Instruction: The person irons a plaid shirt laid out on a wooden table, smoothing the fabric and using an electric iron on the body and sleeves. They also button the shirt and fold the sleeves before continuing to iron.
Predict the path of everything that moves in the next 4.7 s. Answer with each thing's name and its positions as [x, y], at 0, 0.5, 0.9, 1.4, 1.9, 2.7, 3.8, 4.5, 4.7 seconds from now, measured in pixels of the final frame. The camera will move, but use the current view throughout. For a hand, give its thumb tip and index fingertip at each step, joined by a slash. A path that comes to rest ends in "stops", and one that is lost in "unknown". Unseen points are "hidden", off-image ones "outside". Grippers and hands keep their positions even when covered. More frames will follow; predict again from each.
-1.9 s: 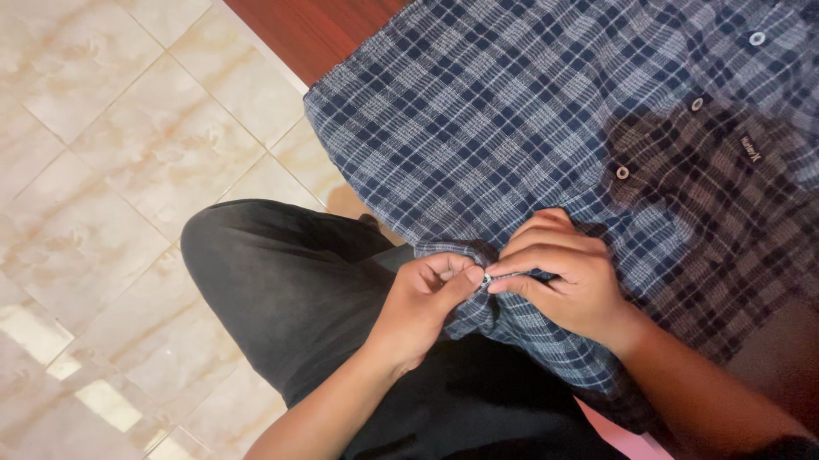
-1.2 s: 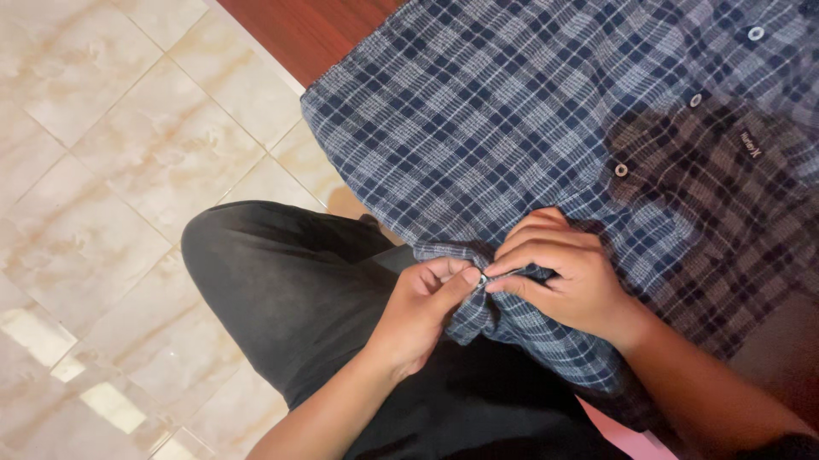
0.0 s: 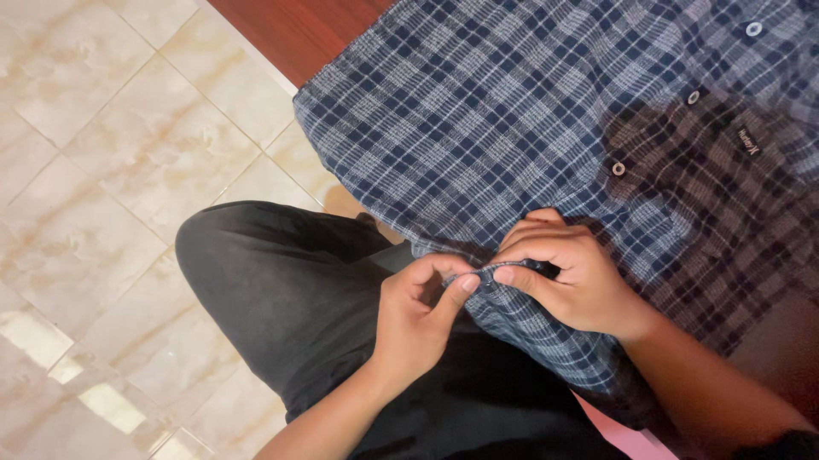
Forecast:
left hand: [474, 281]/[473, 276] [474, 279]/[471, 276] [483, 299]/[481, 290] [482, 305]/[486, 290] [488, 302]/[489, 290] [497, 313]/[490, 296] [482, 319]/[480, 309] [471, 292]/[470, 288] [472, 303]/[465, 303]
right hand: [493, 276]/[492, 273] [494, 284]/[492, 276] [490, 273]/[494, 272] [488, 272]/[502, 271] [497, 300]/[505, 284] [498, 303]/[507, 294] [497, 321]/[499, 305] [488, 318]/[490, 302] [486, 320]/[490, 306]

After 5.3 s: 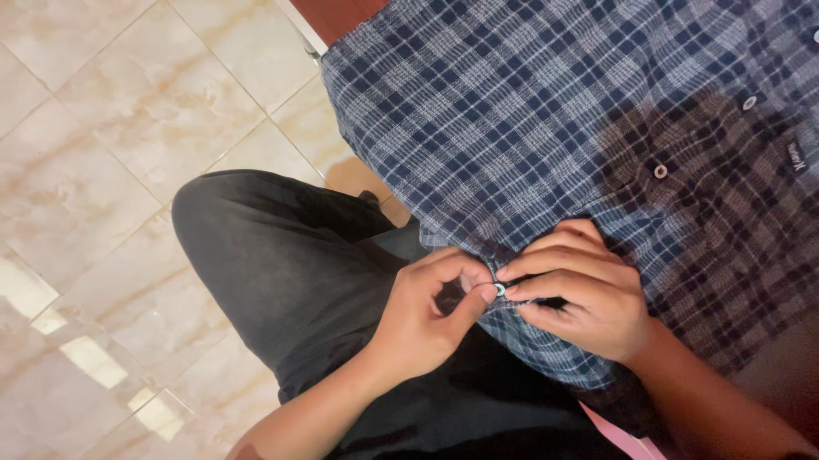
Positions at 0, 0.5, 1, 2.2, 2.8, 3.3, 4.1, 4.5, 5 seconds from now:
blue plaid shirt: [613, 142] [615, 142] [624, 141] [627, 144] [630, 148] [637, 161] [650, 162] [679, 143] [693, 148]
left hand: [494, 290]/[486, 290] [501, 289]/[493, 286] [510, 314]/[497, 281] [509, 300]/[495, 283] [451, 260]/[458, 237] [439, 261]/[456, 281] [495, 308]/[472, 287] [473, 278]/[465, 258] [528, 158]/[545, 72]
right hand: [504, 299]/[513, 289] [510, 293]/[511, 271] [514, 290]/[512, 264] [514, 286]/[513, 281] [538, 308]/[535, 306] [549, 301]/[557, 328] [510, 328]/[532, 289] [667, 297]/[748, 266] [706, 302]/[771, 286]

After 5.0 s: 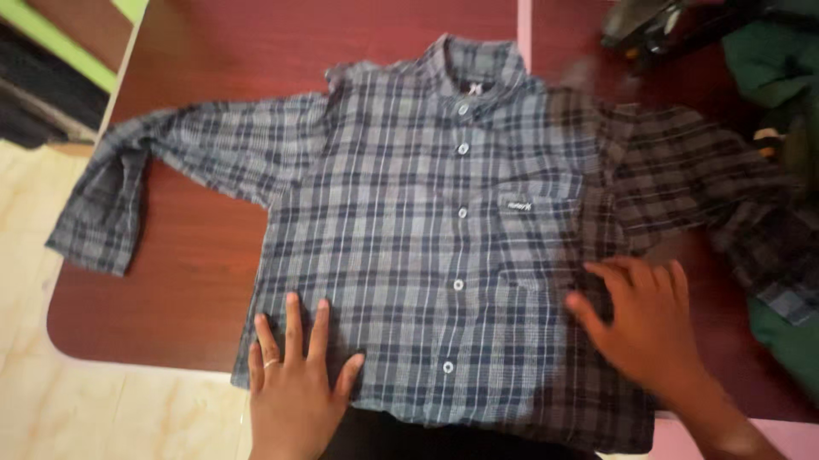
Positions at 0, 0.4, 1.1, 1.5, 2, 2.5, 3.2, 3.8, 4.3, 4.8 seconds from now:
blue plaid shirt: [448, 243] [446, 230] [449, 221] [448, 218] [446, 223] [444, 195] [435, 197] [445, 217] [448, 221] [444, 227]
left hand: [361, 343]/[324, 292] [421, 127]/[407, 89] [421, 61]/[417, 46] [440, 82]/[468, 59] [435, 74]/[415, 33] [442, 116]/[418, 69] [326, 104]/[281, 58] [244, 111]/[221, 107] [237, 107]/[214, 83] [376, 107]/[347, 67]
right hand: [570, 305]/[593, 258] [481, 126]/[494, 84] [498, 70]/[517, 48] [477, 87]/[482, 55] [499, 92]/[520, 52] [540, 107]/[574, 56] [667, 119]/[711, 102] [652, 146]/[687, 119] [619, 135]/[652, 103] [536, 101]/[562, 67]

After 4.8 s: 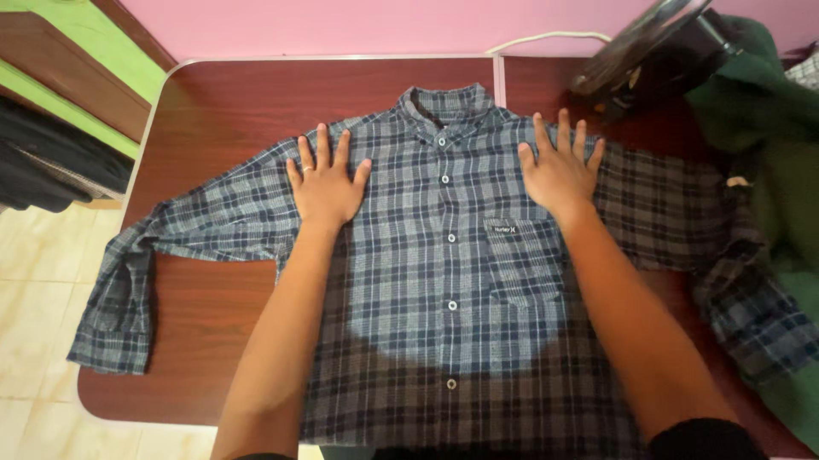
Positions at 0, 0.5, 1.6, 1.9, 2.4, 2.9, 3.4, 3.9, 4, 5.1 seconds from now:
blue plaid shirt: [444, 262] [446, 257] [446, 257] [446, 257] [446, 257] [446, 257] [446, 257] [446, 257] [446, 257] [460, 251]
black and silver electric iron: [650, 57] [650, 57] [650, 57] [650, 57] [548, 92] [470, 171] [469, 176] [453, 220] [450, 221] [318, 336]
left hand: [371, 159]/[344, 127] [446, 179]/[445, 152] [432, 344]/[400, 287] [507, 343]/[486, 286] [490, 326]/[477, 280] [491, 319]/[476, 267] [489, 321]/[473, 268] [475, 384]/[448, 323] [462, 378]/[432, 319] [316, 439]/[295, 431]
right hand: [516, 143]/[538, 111] [455, 165]/[470, 124] [584, 319]/[617, 265] [640, 98]/[657, 89] [583, 76]/[595, 53] [500, 147]/[520, 128] [512, 154]/[519, 137] [493, 197]/[488, 172] [490, 193]/[488, 169] [372, 261]/[364, 254]

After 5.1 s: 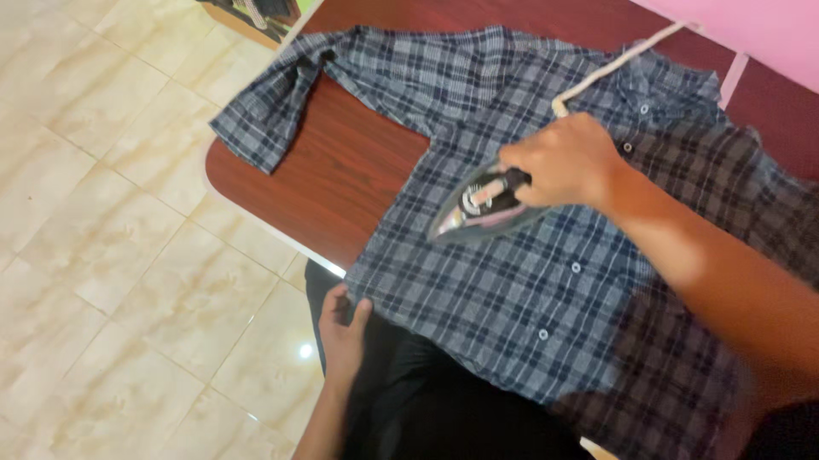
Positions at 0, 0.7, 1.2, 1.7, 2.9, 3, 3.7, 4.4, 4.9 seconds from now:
blue plaid shirt: [576, 224] [569, 213] [572, 225] [572, 225] [692, 264] [706, 269] [719, 316] [699, 295] [698, 296]
black and silver electric iron: [489, 204] [512, 205] [803, 79] outside outside stops
left hand: [365, 302]/[351, 285] [348, 297]/[344, 301] [340, 279]/[332, 262] [531, 309]/[535, 257] [566, 307]/[578, 246] [590, 325]/[604, 262] [479, 106]/[467, 70] [391, 70]/[348, 45] [370, 35]/[351, 28]
right hand: [523, 177]/[517, 167] [538, 189]/[535, 174] outside outside unknown

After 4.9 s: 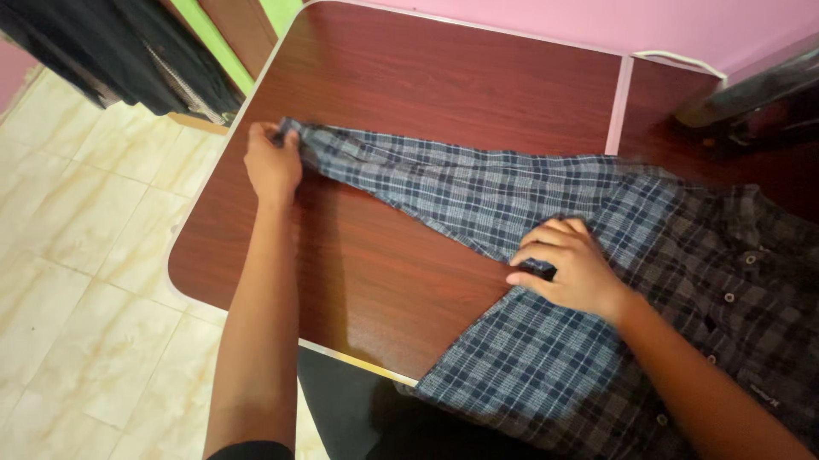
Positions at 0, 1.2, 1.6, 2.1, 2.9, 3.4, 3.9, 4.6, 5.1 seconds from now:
blue plaid shirt: [646, 313] [650, 338] [650, 338] [629, 313] [641, 328] [641, 338] [642, 334] [647, 341] [650, 340]
left hand: [293, 133]/[274, 131] [431, 167]/[403, 128] [385, 161]/[348, 126] [392, 194]/[392, 178] [463, 257]/[453, 235] [465, 244]/[460, 240] [461, 241]/[456, 237] [471, 230]/[466, 227] [469, 226]/[464, 226]
right hand: [513, 281]/[518, 269] [521, 215]/[568, 167] [473, 229]/[497, 175] [487, 198]/[495, 169] [485, 246]/[469, 219] [486, 218]/[485, 215] [481, 240]/[479, 231] [488, 217]/[486, 207] [485, 213]/[492, 205]

